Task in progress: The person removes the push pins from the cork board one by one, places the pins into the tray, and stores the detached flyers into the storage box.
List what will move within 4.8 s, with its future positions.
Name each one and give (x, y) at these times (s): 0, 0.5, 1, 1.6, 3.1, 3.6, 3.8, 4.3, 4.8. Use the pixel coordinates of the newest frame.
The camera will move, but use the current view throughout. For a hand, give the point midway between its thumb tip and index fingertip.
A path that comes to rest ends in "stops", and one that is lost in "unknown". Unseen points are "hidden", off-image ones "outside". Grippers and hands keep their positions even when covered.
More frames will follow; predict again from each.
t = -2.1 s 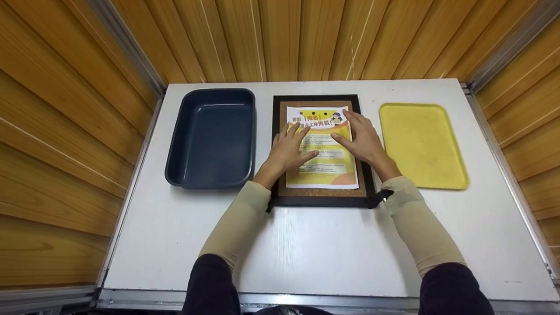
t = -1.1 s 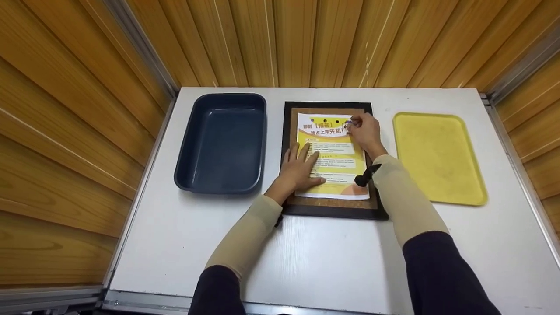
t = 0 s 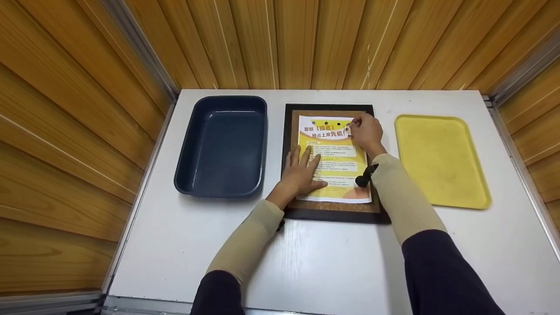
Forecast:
small dark push pin: (352, 123) (352, 123) (354, 124) (351, 126) (415, 147) stops
right hand: (358, 126) (358, 126) (361, 125) (356, 131) (421, 148) (411, 143) (397, 138) (360, 131) (347, 126)

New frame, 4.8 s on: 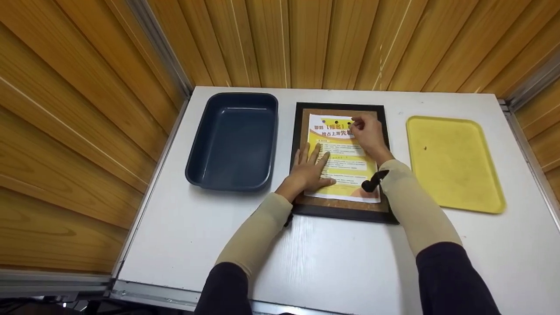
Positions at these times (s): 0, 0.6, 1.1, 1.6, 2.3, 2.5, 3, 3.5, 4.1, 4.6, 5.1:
small dark push pin: (349, 123) (349, 123) (350, 123) (350, 123) (350, 123) (350, 123) (350, 122) (350, 123) (347, 125) (365, 134) (421, 136)
right hand: (357, 125) (354, 125) (355, 126) (355, 125) (356, 125) (356, 125) (356, 125) (357, 125) (352, 127) (372, 137) (426, 137)

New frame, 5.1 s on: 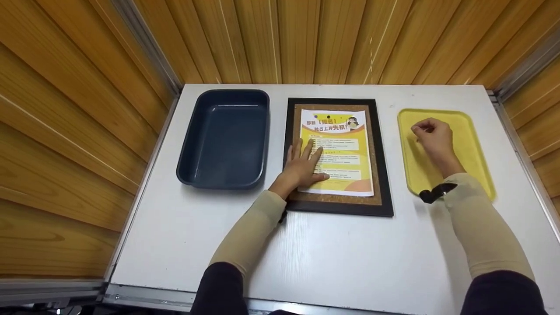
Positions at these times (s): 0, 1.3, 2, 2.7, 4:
black round push pin: (328, 116) (328, 116) (329, 116) (329, 115) (332, 127)
right hand: (418, 129) (340, 122) (335, 120) (335, 118) (337, 129)

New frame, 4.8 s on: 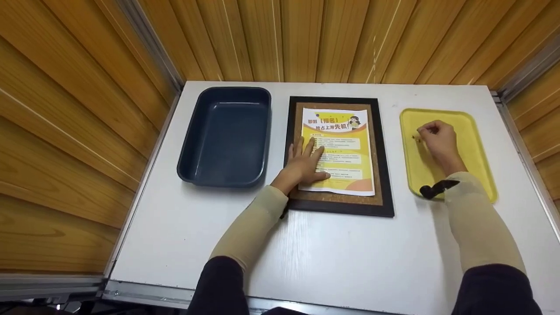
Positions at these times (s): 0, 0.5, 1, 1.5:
right hand: (424, 130) (426, 136) (400, 120) (347, 121)

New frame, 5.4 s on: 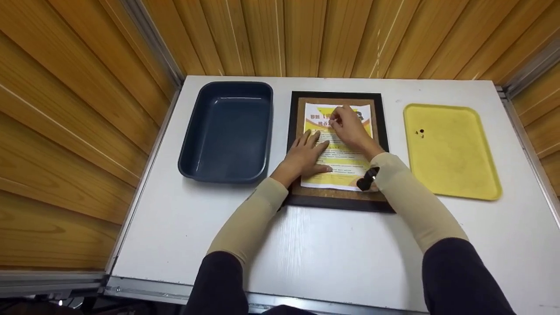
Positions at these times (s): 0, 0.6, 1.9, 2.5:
purple round push pin: (330, 123) (419, 139) (432, 147) (432, 147)
right hand: (336, 124) (422, 139) (384, 153) (378, 159)

